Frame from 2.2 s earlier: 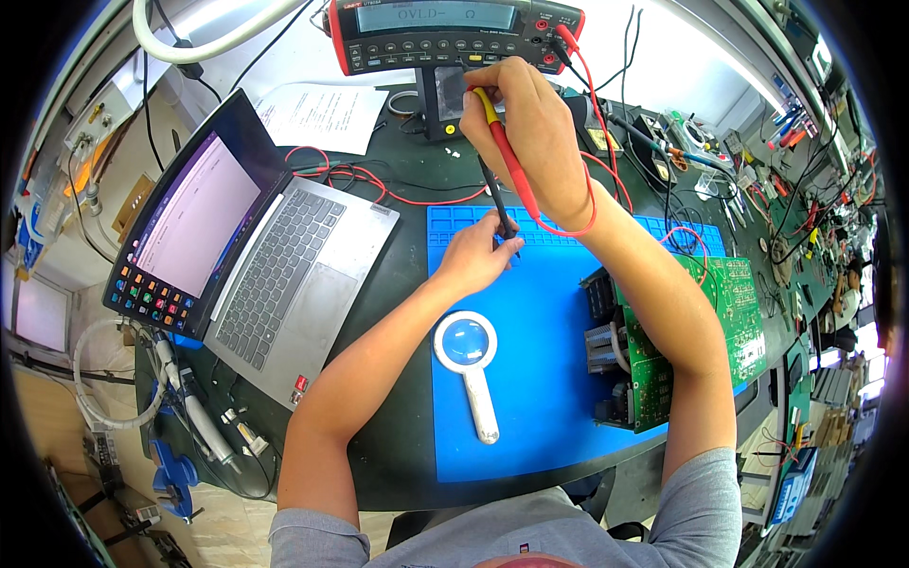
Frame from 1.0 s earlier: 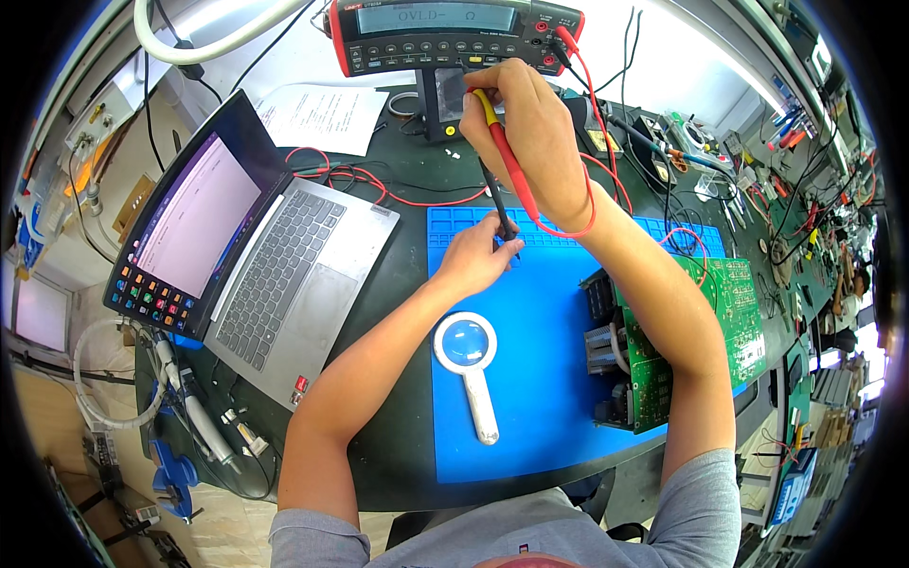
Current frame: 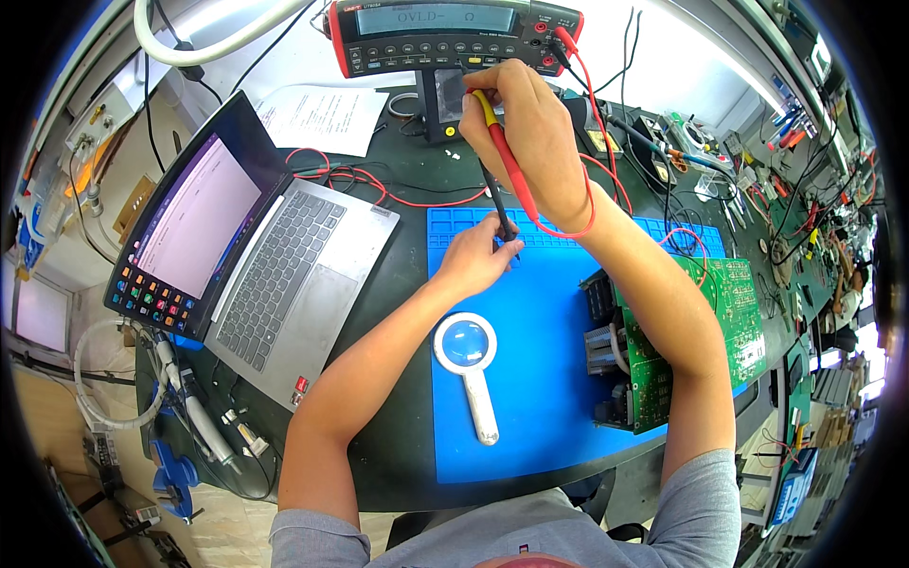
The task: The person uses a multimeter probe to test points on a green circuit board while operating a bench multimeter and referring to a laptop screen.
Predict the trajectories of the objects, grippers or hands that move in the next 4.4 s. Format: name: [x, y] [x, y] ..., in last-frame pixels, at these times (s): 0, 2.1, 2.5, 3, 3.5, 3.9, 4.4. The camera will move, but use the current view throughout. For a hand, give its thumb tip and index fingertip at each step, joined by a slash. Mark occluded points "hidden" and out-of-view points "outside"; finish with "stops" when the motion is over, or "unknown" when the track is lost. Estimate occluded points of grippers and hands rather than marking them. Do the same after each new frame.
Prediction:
red multimeter probe: [507, 152] [507, 153] [508, 152] [506, 152] [482, 192] [565, 212] [633, 265]
black multimeter probe: hidden [499, 207] [499, 207] [497, 206] [471, 190] [447, 177] [567, 223]
right hand: [471, 104]/[481, 85] [472, 103]/[481, 85] [473, 102]/[480, 86] [472, 104]/[479, 87] [461, 149]/[465, 113] [548, 215]/[552, 199] [588, 240]/[571, 223]

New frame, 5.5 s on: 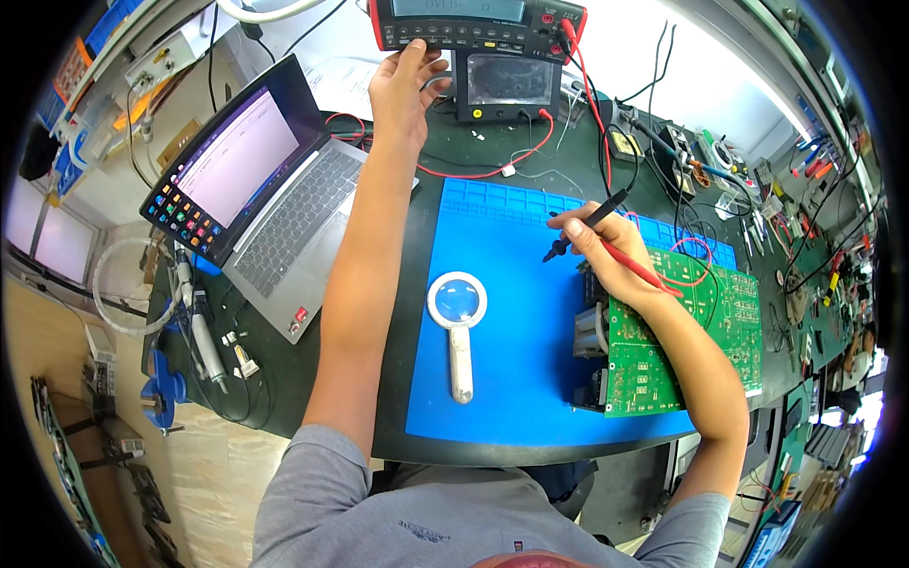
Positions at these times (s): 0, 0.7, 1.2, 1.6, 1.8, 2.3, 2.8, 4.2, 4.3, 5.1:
left hand: [420, 43]/[422, 48] [435, 43]/[430, 47] [434, 44]/[428, 47] [434, 43]/[428, 49] [433, 43]/[428, 48] [433, 43]/[428, 47] [432, 42]/[428, 47] [449, 42]/[441, 46] [450, 41]/[441, 45] [436, 41]/[436, 47]

